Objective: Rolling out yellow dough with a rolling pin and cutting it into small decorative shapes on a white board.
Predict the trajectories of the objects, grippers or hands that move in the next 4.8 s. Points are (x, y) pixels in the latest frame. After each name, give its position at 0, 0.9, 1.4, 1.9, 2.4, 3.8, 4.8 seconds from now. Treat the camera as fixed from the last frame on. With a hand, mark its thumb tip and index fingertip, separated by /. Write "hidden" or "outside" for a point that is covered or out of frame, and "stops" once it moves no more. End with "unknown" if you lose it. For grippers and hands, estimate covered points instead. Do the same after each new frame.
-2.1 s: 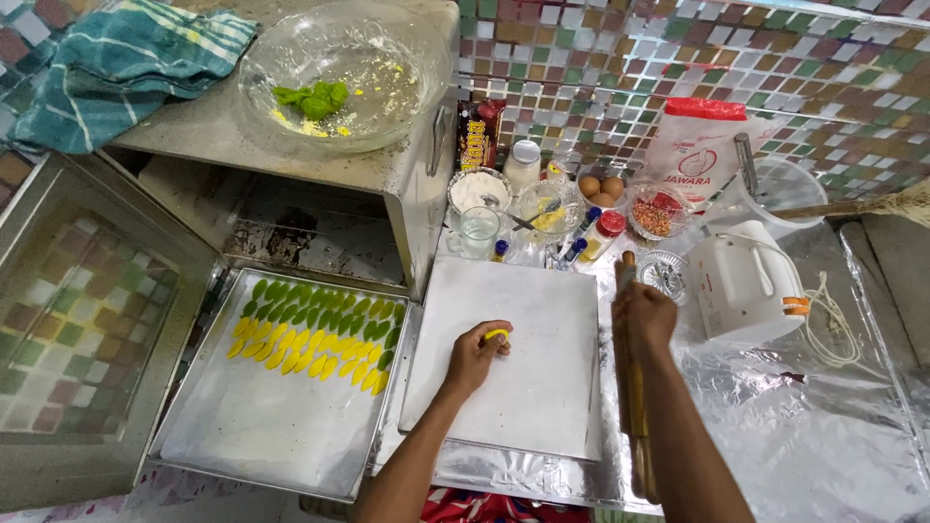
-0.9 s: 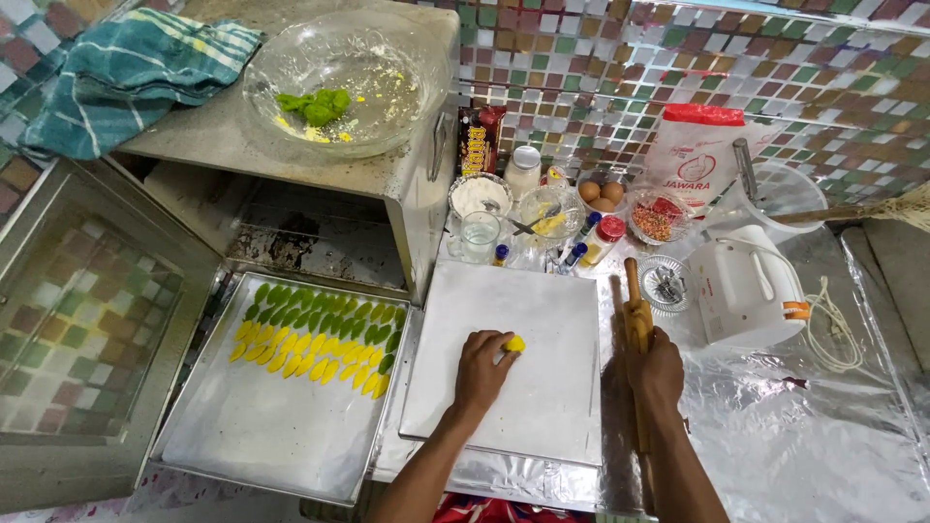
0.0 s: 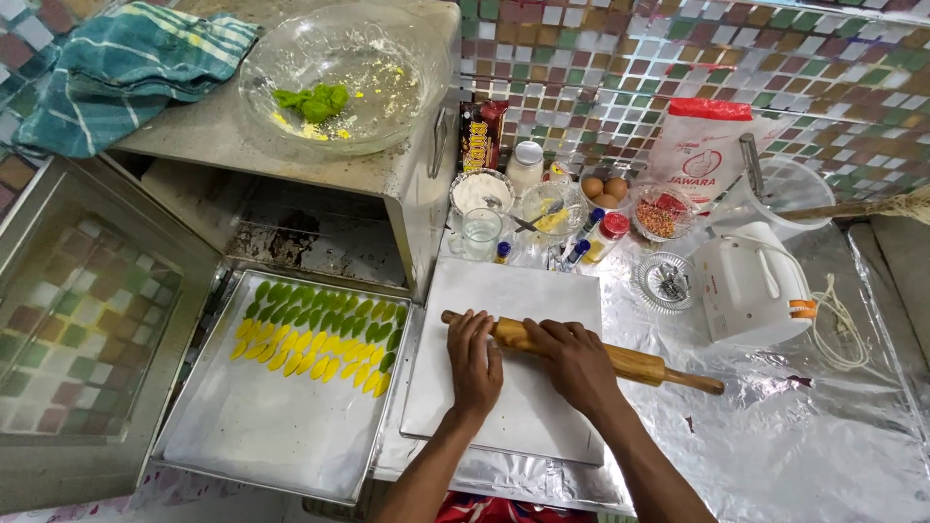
wooden rolling pin: (577, 352) (561, 336) (560, 344) (562, 353) (560, 368) (560, 332) (557, 355)
left hand: (490, 340)/(494, 318) (499, 315)/(503, 315) (497, 316)/(500, 301) (494, 334)/(504, 317) (493, 362)/(500, 344) (494, 294)/(498, 286) (502, 367)/(484, 325)
right hand: (546, 357)/(528, 329) (530, 347)/(517, 317) (535, 352)/(528, 312) (543, 360)/(524, 325) (539, 401)/(520, 360) (532, 315)/(531, 293) (515, 387)/(531, 344)

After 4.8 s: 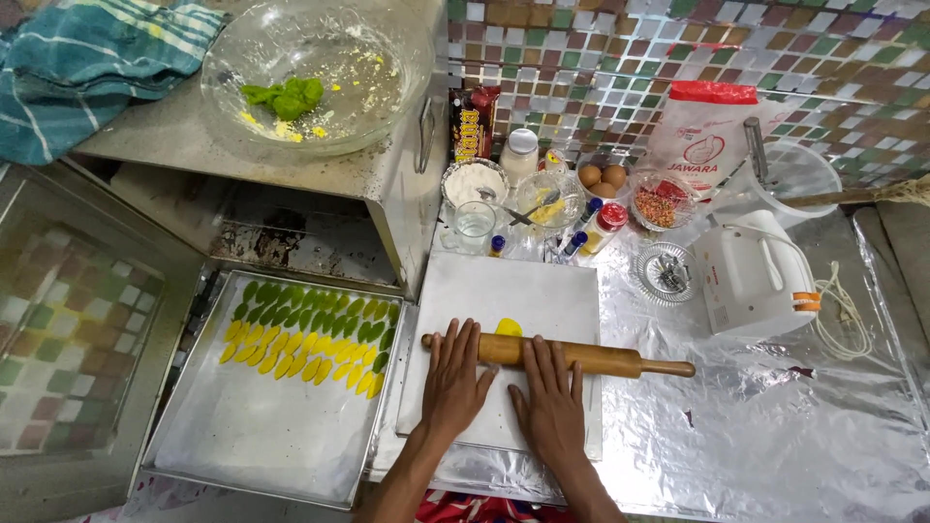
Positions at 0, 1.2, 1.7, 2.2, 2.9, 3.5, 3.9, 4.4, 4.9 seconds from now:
wooden rolling pin: (554, 354) (556, 328) (556, 337) (556, 352) (557, 355) (556, 330) (557, 329) (554, 347) (553, 362)
left hand: (497, 367)/(478, 324) (500, 310)/(487, 287) (500, 329)/(485, 304) (495, 355)/(485, 326) (489, 351)/(484, 330) (492, 297)/(486, 283) (489, 297)/(485, 281) (486, 338)/(477, 306) (485, 370)/(474, 330)
right hand: (511, 386)/(527, 343) (523, 315)/(533, 290) (527, 341)/(532, 310) (535, 375)/(532, 338) (526, 370)/(530, 344) (529, 310)/(531, 297) (531, 308)/(539, 286) (522, 358)/(540, 322) (516, 397)/(538, 356)

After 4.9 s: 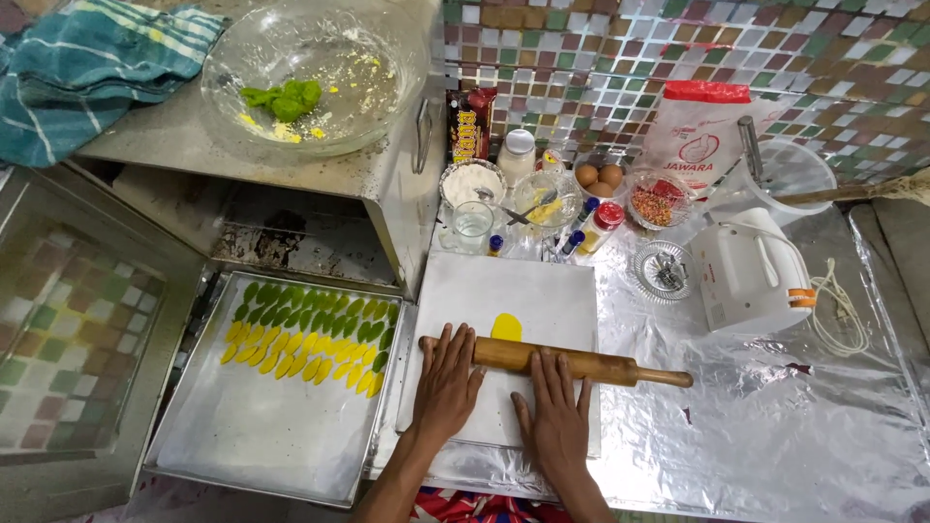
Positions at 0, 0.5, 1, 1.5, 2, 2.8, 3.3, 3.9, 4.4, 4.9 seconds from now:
wooden rolling pin: (551, 360) (559, 340) (560, 336) (557, 349) (547, 375) (552, 333) (550, 318) (550, 356) (557, 345) (560, 325)
left hand: (484, 369)/(473, 329) (498, 319)/(487, 289) (503, 296)/(494, 275) (494, 318)/(490, 291) (485, 349)/(479, 317) (488, 341)/(475, 310) (489, 339)/(472, 309) (493, 386)/(474, 338) (490, 344)/(483, 307) (500, 304)/(491, 280)
right hand: (515, 395)/(536, 355) (528, 330)/(542, 303) (534, 315)/(545, 295) (517, 354)/(534, 316) (489, 417)/(513, 373) (521, 348)/(526, 316) (520, 311)/(522, 288) (516, 393)/(536, 353) (527, 356)/(542, 321) (535, 308)/(546, 289)

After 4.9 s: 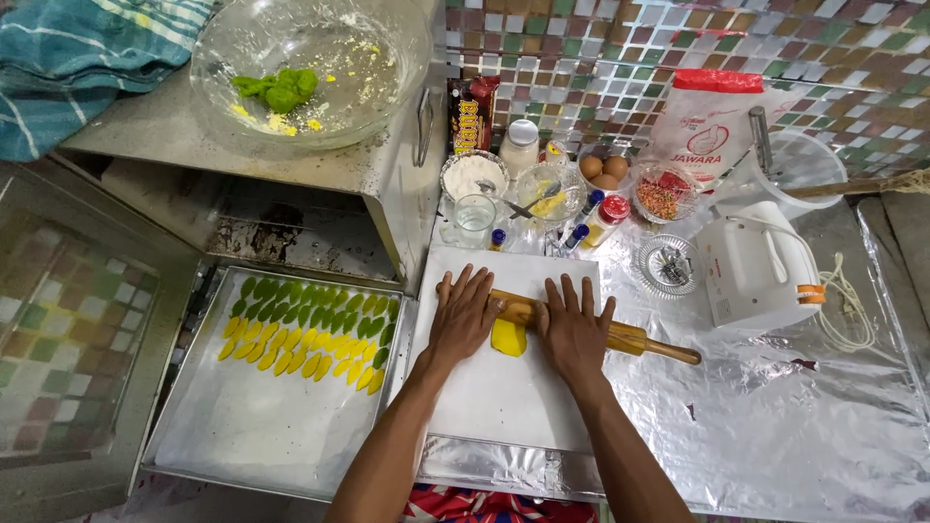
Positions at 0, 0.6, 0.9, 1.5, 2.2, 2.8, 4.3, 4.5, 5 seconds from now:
wooden rolling pin: (564, 321) (558, 347) (558, 355) (557, 355) (557, 351) (559, 314) (555, 353) stops
left hand: (503, 299)/(493, 275) (493, 347)/(483, 314) (481, 349)/(481, 323) (482, 348)/(481, 324) (483, 347)/(481, 325) (498, 306)/(485, 281) (479, 360)/(476, 331) stops
right hand: (538, 304)/(549, 284) (526, 373)/(542, 330) (523, 388)/(541, 347) (523, 389)/(540, 348) (523, 382)/(541, 341) (531, 303)/(541, 280) (533, 385)/(549, 352) (533, 385)/(549, 351) (534, 378)/(550, 346)

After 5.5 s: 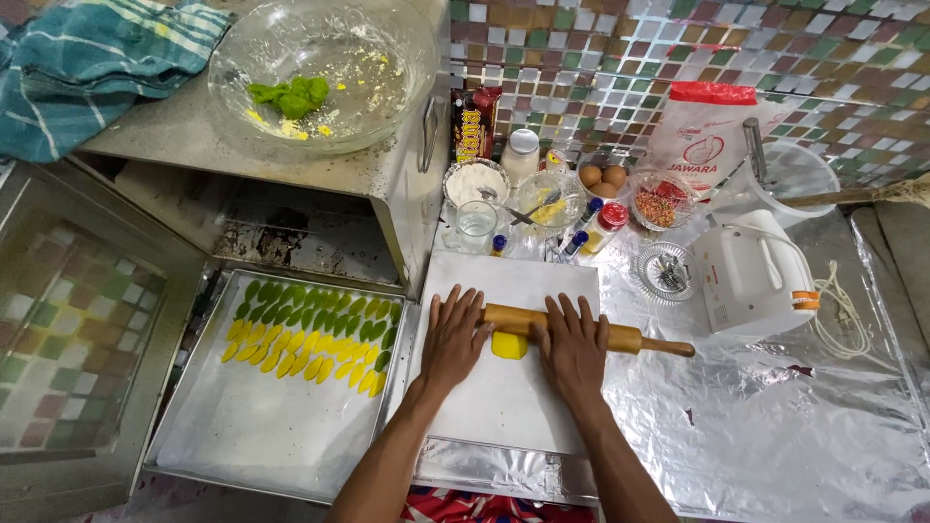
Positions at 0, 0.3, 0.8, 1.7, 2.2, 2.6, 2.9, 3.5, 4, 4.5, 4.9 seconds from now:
wooden rolling pin: (558, 328) (558, 317) (556, 332) (553, 366) (557, 349) (562, 329) (563, 327) (557, 360) (551, 349) (550, 337) (553, 339)
left hand: (495, 323)/(483, 295) (496, 304)/(483, 279) (493, 331)/(482, 306) (484, 387)/(475, 342) (488, 357)/(477, 317) (505, 310)/(487, 279) (505, 307)/(491, 279) (494, 352)/(483, 315) (490, 385)/(472, 339) (490, 383)/(469, 335) (462, 346)/(472, 311)
right hand: (536, 325)/(548, 300) (537, 300)/(549, 284) (533, 336)/(545, 309) (522, 412)/(544, 372) (534, 375)/(549, 342) (542, 317)/(553, 300) (542, 313)/(556, 294) (516, 394)/(547, 350) (522, 388)/(544, 352) (526, 363)/(539, 335) (566, 367)/(584, 326)

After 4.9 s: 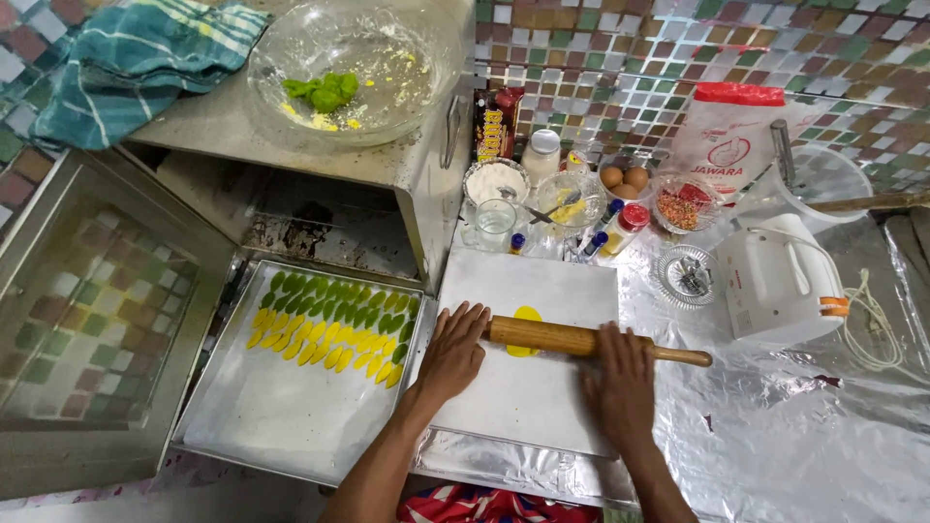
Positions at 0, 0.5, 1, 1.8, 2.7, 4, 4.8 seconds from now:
wooden rolling pin: (568, 340) (569, 329) (569, 320) (568, 325) (567, 327) (565, 341) (562, 352)
left hand: (477, 344)/(488, 309) (479, 337)/(490, 297) (479, 322)/(491, 285) (480, 327)/(491, 289) (482, 323)/(492, 289) (482, 334)/(492, 296) (482, 346)/(492, 311)
right hand: (581, 369)/(600, 328) (644, 356)/(649, 339) (640, 358)/(655, 352) (646, 353)/(651, 343) (636, 357)/(637, 347) (655, 356)/(652, 355) (646, 372)/(649, 366)

